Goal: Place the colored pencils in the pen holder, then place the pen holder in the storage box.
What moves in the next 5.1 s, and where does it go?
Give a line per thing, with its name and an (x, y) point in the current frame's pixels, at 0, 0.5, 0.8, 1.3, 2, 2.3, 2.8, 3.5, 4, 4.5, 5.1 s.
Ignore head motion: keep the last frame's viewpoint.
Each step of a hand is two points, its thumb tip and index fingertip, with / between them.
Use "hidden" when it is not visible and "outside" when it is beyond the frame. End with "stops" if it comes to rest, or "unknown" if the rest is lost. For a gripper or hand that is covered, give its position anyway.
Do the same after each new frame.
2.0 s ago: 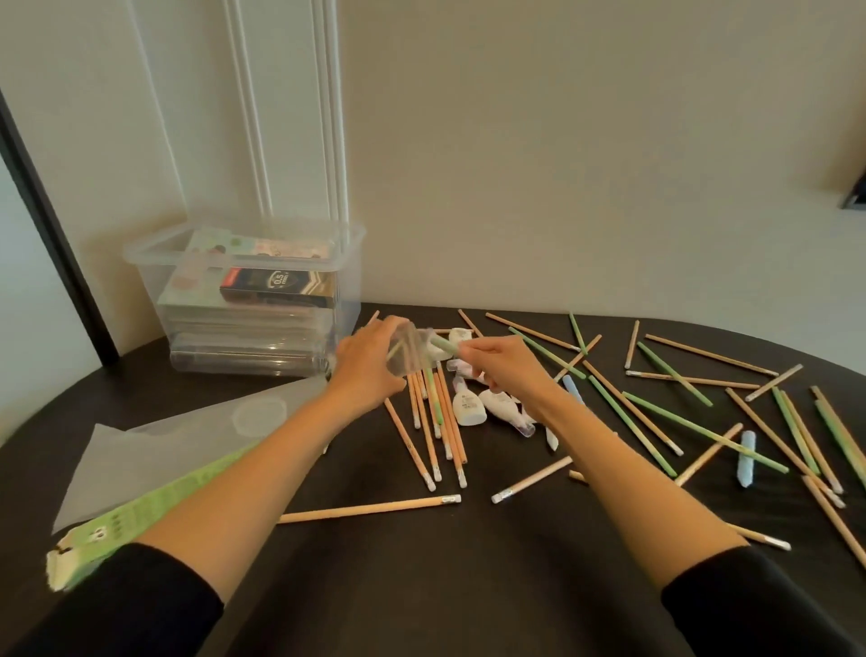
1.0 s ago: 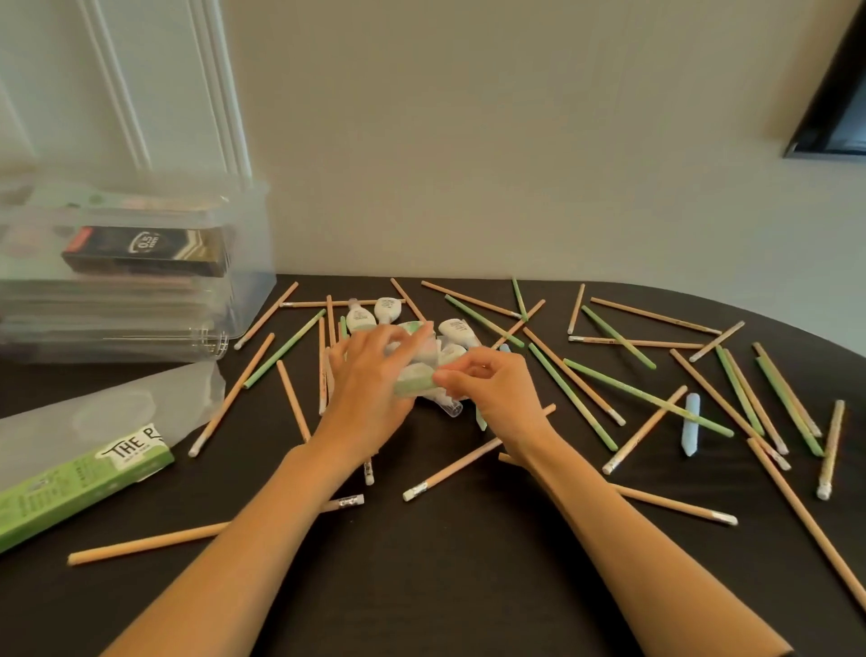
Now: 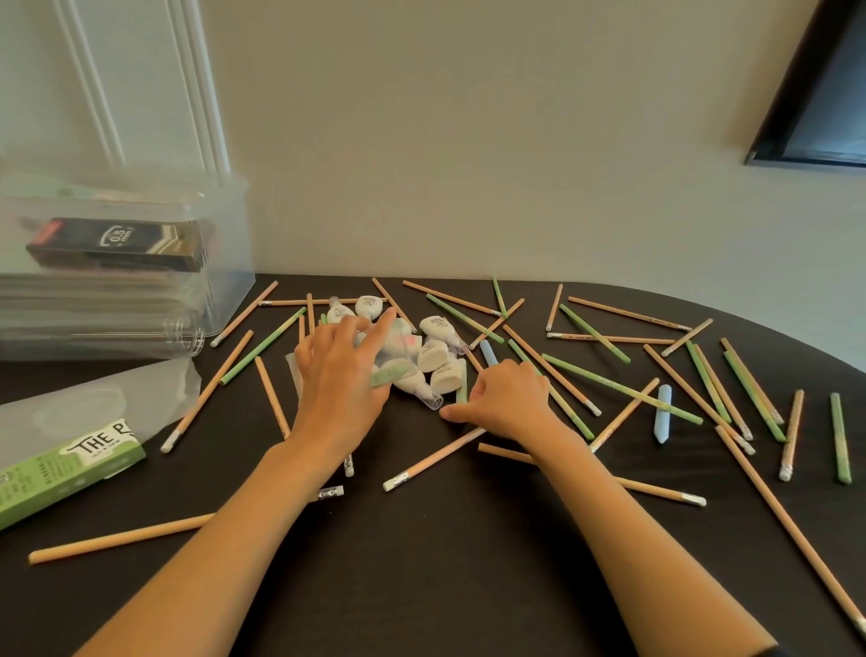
small clear plastic case: (379, 363) (385, 370) (383, 371) (402, 372) (393, 365) (398, 365) (399, 373) (404, 374) (408, 377) (410, 369) (499, 375)
pale green highlighter: (387, 374) (391, 385) (390, 386) (405, 390) (400, 380) (405, 382) (405, 388) (411, 392) (412, 396) (413, 387) (502, 395)
pale green highlighter: (461, 383) (487, 329) (455, 348) (465, 349) (406, 365) (407, 368) (406, 376) (410, 379) (413, 383) (413, 373) (505, 383)
light blue highlighter: (489, 354) (489, 354) (489, 354) (489, 354) (489, 354) (489, 354) (498, 353) (470, 346) (436, 359) (413, 359) (501, 370)
left hand: (383, 365)/(387, 294) (389, 373)/(393, 308) (396, 380)/(396, 310) (414, 389)/(415, 317) (404, 378)/(402, 304) (409, 377)/(407, 302) (403, 380)/(406, 308) (414, 387)/(417, 312) (416, 396)/(422, 321) (419, 384)/(415, 308) (506, 390)/(505, 315)
right hand: (439, 403)/(473, 401) (531, 321)/(519, 315) (490, 330)/(475, 327) (496, 328)/(501, 325) (441, 351)/(420, 355) (506, 332)/(489, 337) (523, 352)/(520, 357) (508, 328)/(500, 317) (468, 347)/(473, 344) (453, 370)/(422, 357) (646, 393)/(666, 378)

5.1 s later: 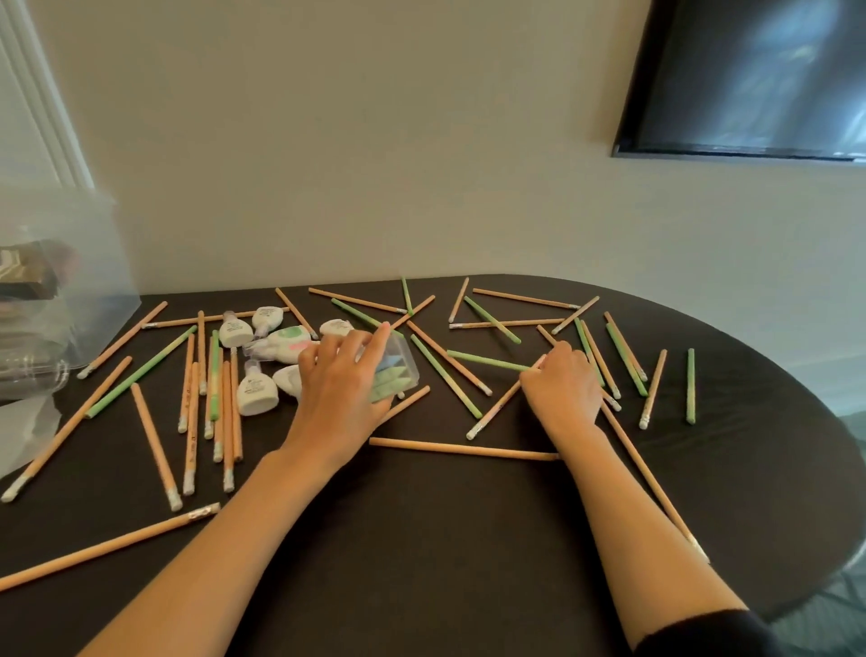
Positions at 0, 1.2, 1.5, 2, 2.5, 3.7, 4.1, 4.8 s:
small clear plastic case: (388, 368) (383, 373) (386, 375) (390, 381) (387, 388) (375, 358) (385, 356) (387, 358)
pale green highlighter: (392, 387) (386, 389) (386, 393) (391, 400) (393, 407) (386, 367) (396, 370) (399, 369)
pale green highlighter: (390, 375) (385, 378) (383, 381) (387, 388) (390, 396) (376, 361) (387, 364) (389, 363)
light blue highlighter: (388, 363) (381, 366) (379, 369) (382, 376) (387, 384) (365, 353) (376, 355) (379, 353)
light blue highlighter: hidden (473, 347) (440, 344) (431, 352) (419, 361) (355, 344) (364, 346) (367, 345)
left hand: (397, 383)/(387, 310) (394, 378)/(375, 310) (399, 387)/(381, 311) (401, 400)/(390, 319) (405, 410)/(399, 329) (408, 370)/(350, 295) (426, 378)/(378, 298) (423, 374)/(378, 320)
right hand: (532, 368)/(550, 353) (494, 326)/(508, 319) (460, 332)/(461, 324) (450, 342)/(443, 336) (430, 352)/(445, 325) (425, 352)/(405, 345) (413, 333)/(383, 324) (397, 327)/(384, 331)

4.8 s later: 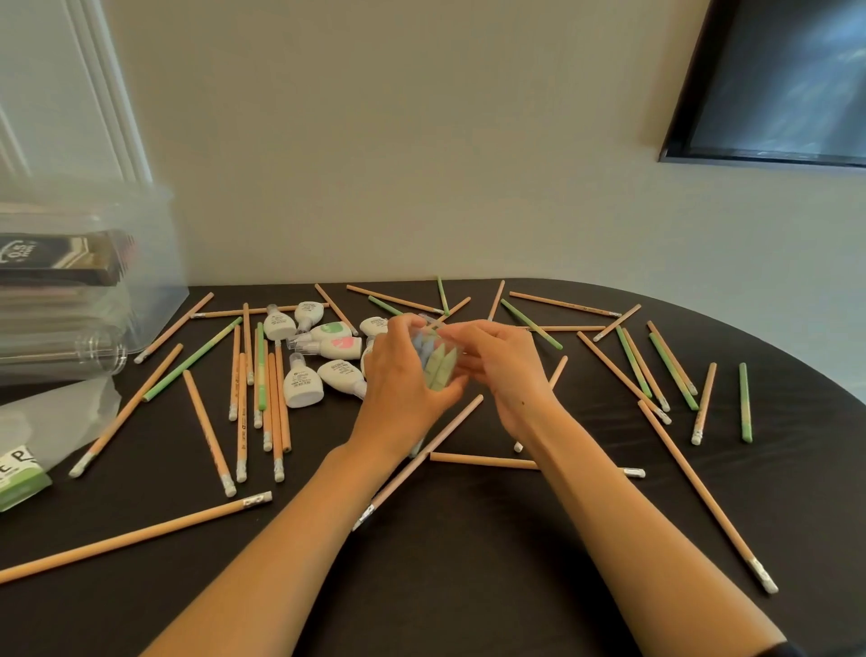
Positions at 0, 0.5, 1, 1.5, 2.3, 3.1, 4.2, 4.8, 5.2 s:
small clear plastic case: (433, 358) (429, 354) (422, 355) (414, 358) (360, 295) (97, 159) (64, 255) (40, 252) (40, 252)
pale green highlighter: (444, 370) (438, 369) (432, 371) (423, 372) (365, 312) (90, 170) hidden hidden hidden
pale green highlighter: (434, 363) (430, 359) (423, 362) (416, 363) (363, 301) (91, 160) hidden hidden hidden
light blue highlighter: (426, 352) (421, 347) (416, 349) (409, 352) (359, 289) (96, 150) hidden hidden hidden
light blue highlighter: (418, 344) (415, 339) (409, 339) (403, 344) (357, 277) (98, 139) hidden hidden hidden
clear cylindrical pen holder: (61, 352) (61, 352) (61, 352) (61, 352) (61, 352) (61, 352) (61, 352) (61, 352) outside
left hand: (469, 376)/(425, 319) (460, 370)/(415, 311) (447, 373)/(408, 314) (447, 370)/(405, 329) (365, 318)/(337, 246) outside/(5, 132) (11, 191)/(16, 220) (71, 212)/(84, 189) (46, 360)/(72, 324)
right hand: (445, 328)/(432, 331) (450, 333)/(429, 324) (439, 348)/(420, 324) (437, 367)/(418, 339) (391, 281)/(404, 242) (138, 171)/(150, 153) (84, 216)/(106, 224) (205, 264)/(200, 261) (214, 352)/(202, 346)

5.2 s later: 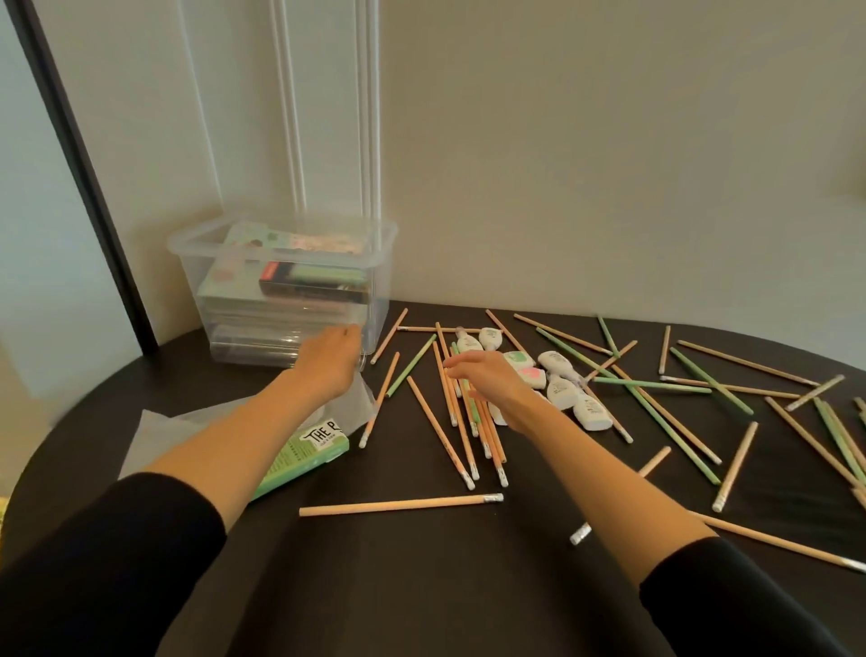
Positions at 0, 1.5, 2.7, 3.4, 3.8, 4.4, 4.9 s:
clear cylindrical pen holder: (281, 347) (391, 364) (368, 378) (373, 387) (392, 387) (374, 383) (370, 387)
wooden pencil: (440, 432) (512, 382) (351, 405) (358, 412) (377, 410) (362, 409) (357, 410)
wooden pencil: (401, 505) (401, 505) (401, 505) (529, 404) (543, 391) (374, 414) (367, 416)
pair of wooden pencils: (490, 433) (490, 433) (490, 433) (490, 433) (490, 433) (490, 433) (472, 419)
left hand: (340, 358)/(352, 334) (464, 389)/(477, 339) (450, 383)/(456, 330) (459, 389)/(463, 335) (477, 394)/(486, 340) (458, 386)/(461, 332) (450, 383)/(457, 331)
right hand: (446, 370)/(434, 362) (542, 389)/(516, 373) (499, 458)/(499, 455) (593, 377)/(584, 371) (618, 376)/(612, 368) (504, 420)/(520, 438) (488, 421)/(502, 431)

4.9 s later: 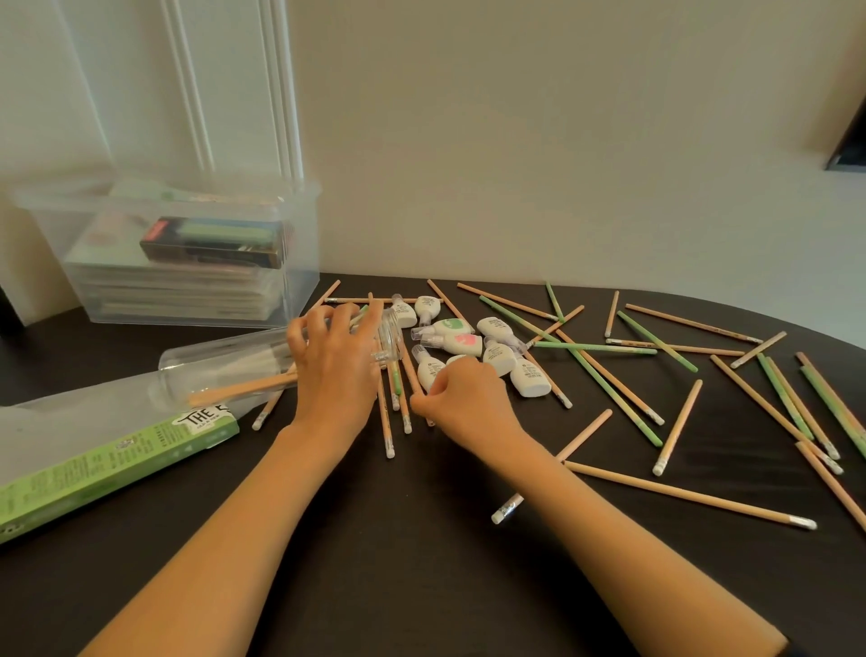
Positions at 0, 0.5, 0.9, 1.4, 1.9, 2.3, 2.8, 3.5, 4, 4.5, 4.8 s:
clear cylindrical pen holder: (275, 360) (271, 362) (280, 363) (275, 366) (269, 367) (266, 366) (287, 364) (350, 361) (249, 355) (238, 358) (237, 362)
pair of wooden pencils: (402, 393) (414, 367) (473, 338) (483, 326) (472, 336) (480, 330) (492, 329) (338, 373) (227, 383) (214, 384) (214, 389)
bunch of wooden pencils: (383, 406) (383, 406) (383, 406) (383, 406) (383, 406) (383, 406) (383, 406) (383, 406) (383, 406) (375, 351) (372, 355)
left hand: (366, 350)/(371, 289) (361, 347)/(365, 286) (369, 358)/(379, 298) (364, 354)/(366, 294) (364, 353)/(362, 292) (362, 354)/(359, 294) (384, 344)/(380, 283) (433, 377)/(436, 306) (348, 332)/(338, 269) (328, 337)/(323, 276) (324, 338)/(319, 278)
right hand: (410, 391)/(428, 402) (424, 391)/(443, 399) (540, 337)/(521, 335) (570, 330)/(553, 326) (556, 329)/(539, 324) (574, 326)/(557, 319) (584, 335)/(565, 325) (462, 351)/(440, 356) (385, 399)/(407, 424) (398, 393)/(403, 398) (381, 386)/(396, 392)

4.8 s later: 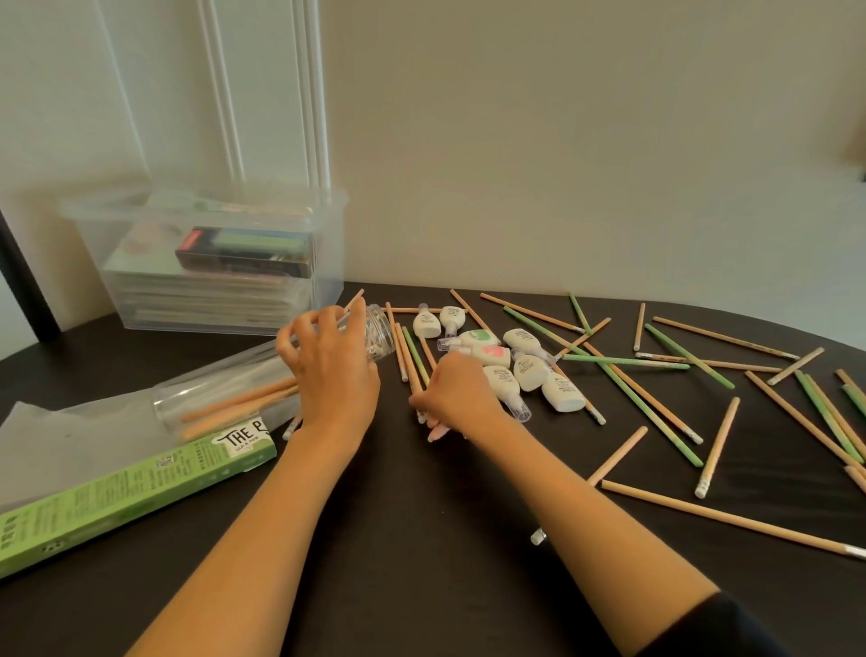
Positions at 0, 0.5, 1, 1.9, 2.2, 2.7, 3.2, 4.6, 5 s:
clear cylindrical pen holder: (271, 371) (288, 373) (315, 378) (380, 364) (390, 374) (388, 375) (335, 355) (442, 378) (462, 394)
pair of wooden pencils: (248, 397) (261, 399) (289, 395) hidden hidden hidden hidden hidden hidden
bunch of wooden pencils: (413, 368) (445, 357) (519, 352) (529, 382) (539, 367) (425, 386) (352, 374) (481, 414) (522, 456)
wooden pencil: (857, 478) (857, 478) (857, 478) (857, 478) (857, 478) (857, 478) (857, 478) (823, 452) outside
left hand: (355, 348)/(351, 288) (372, 356)/(368, 294) (398, 370)/(401, 309) (450, 408)/(463, 338) (464, 406)/(474, 331) (463, 402)/(466, 328) (425, 360)/(425, 291) (522, 404)/(528, 328) (546, 418)/(551, 341)
right hand: (409, 397)/(425, 403) (456, 370)/(462, 389) (568, 367)/(551, 368) (539, 371)/(518, 369) (542, 355)/(535, 348) (516, 366)/(505, 351) (512, 370)/(504, 379) (690, 466)/(697, 460) (747, 532)/(747, 529)

